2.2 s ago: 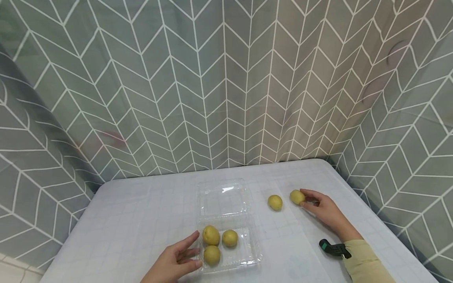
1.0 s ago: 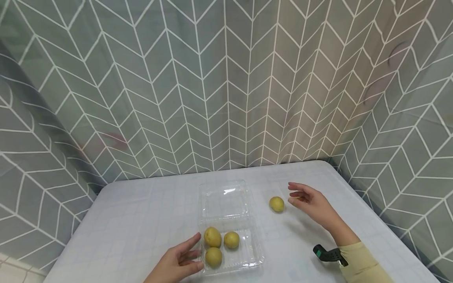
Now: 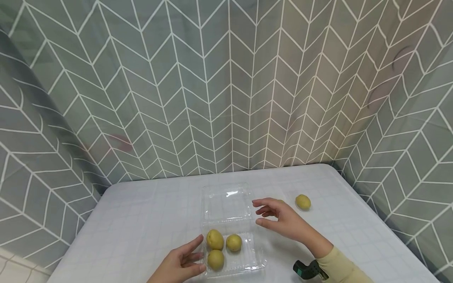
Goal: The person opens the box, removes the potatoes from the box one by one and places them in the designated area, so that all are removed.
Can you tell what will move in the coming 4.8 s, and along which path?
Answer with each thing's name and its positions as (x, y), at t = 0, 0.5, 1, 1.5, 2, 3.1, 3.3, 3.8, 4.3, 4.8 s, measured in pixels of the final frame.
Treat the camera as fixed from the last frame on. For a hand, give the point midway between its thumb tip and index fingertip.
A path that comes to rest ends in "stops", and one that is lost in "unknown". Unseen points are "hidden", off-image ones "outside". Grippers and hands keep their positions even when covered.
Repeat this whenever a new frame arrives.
small round yellow potato: (234, 243) (234, 243) (234, 243) (234, 243) (234, 246) (239, 228) (243, 224) (255, 215) (267, 208) (280, 203)
right hand: (254, 214) (239, 225) (232, 237) (227, 248) (230, 251) (234, 233) (238, 228) (252, 219) (263, 211) (277, 205)

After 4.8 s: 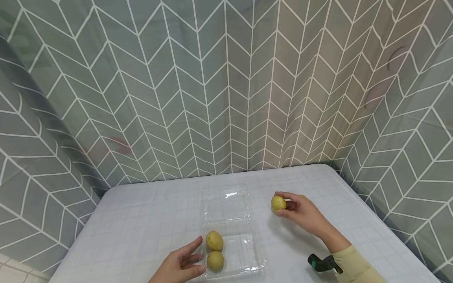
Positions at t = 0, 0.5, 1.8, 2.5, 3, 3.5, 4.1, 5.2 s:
small round yellow potato: (278, 204) (293, 197) (321, 198) (324, 201) (324, 199) (328, 201) stops
right hand: (276, 205) (290, 199) (320, 197) (323, 200) (323, 198) (325, 198) (328, 199) (326, 192)

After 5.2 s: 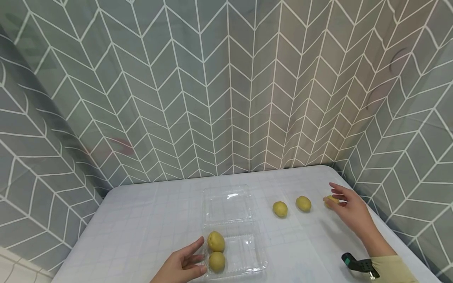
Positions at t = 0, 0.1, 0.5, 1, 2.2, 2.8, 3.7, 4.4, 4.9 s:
right hand: (328, 193) (323, 192) (303, 196) (287, 197) (245, 215) (224, 229) (214, 245) (210, 249) (213, 251)

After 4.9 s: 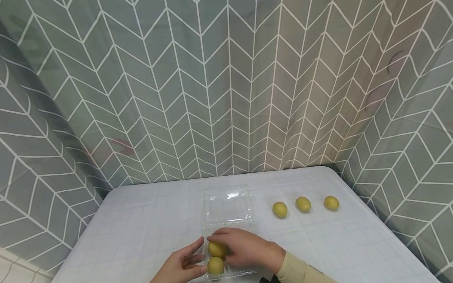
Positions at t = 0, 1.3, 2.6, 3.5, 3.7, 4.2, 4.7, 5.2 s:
large oval yellow potato: (217, 248) (236, 229) (273, 226) (282, 238) stops
right hand: (213, 251) (230, 232) (268, 228) (278, 241) (278, 243) (281, 241) (283, 238) (283, 220)

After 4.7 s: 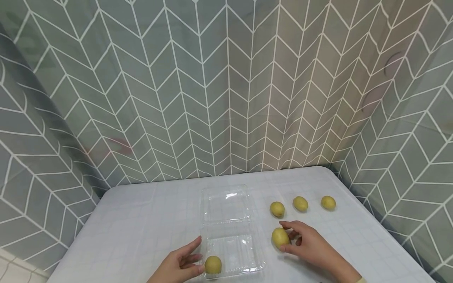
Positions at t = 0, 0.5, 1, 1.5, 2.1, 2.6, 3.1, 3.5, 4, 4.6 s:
round yellow potato: (213, 265) (213, 265) (213, 265) (213, 265) (213, 265) (213, 266) (213, 265) (214, 262) (221, 245) (243, 230)
right hand: (280, 238) (280, 220) (255, 221) (232, 233) (212, 255) (207, 270) (207, 271) (208, 269) (216, 252) (239, 237)

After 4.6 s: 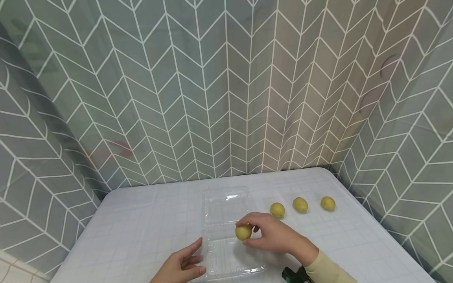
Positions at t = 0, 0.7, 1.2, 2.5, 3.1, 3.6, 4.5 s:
round yellow potato: (243, 231) (281, 216) (300, 216) (317, 229) (317, 229) (318, 228) hidden
right hand: (239, 237) (278, 222) (297, 220) (314, 231) stops

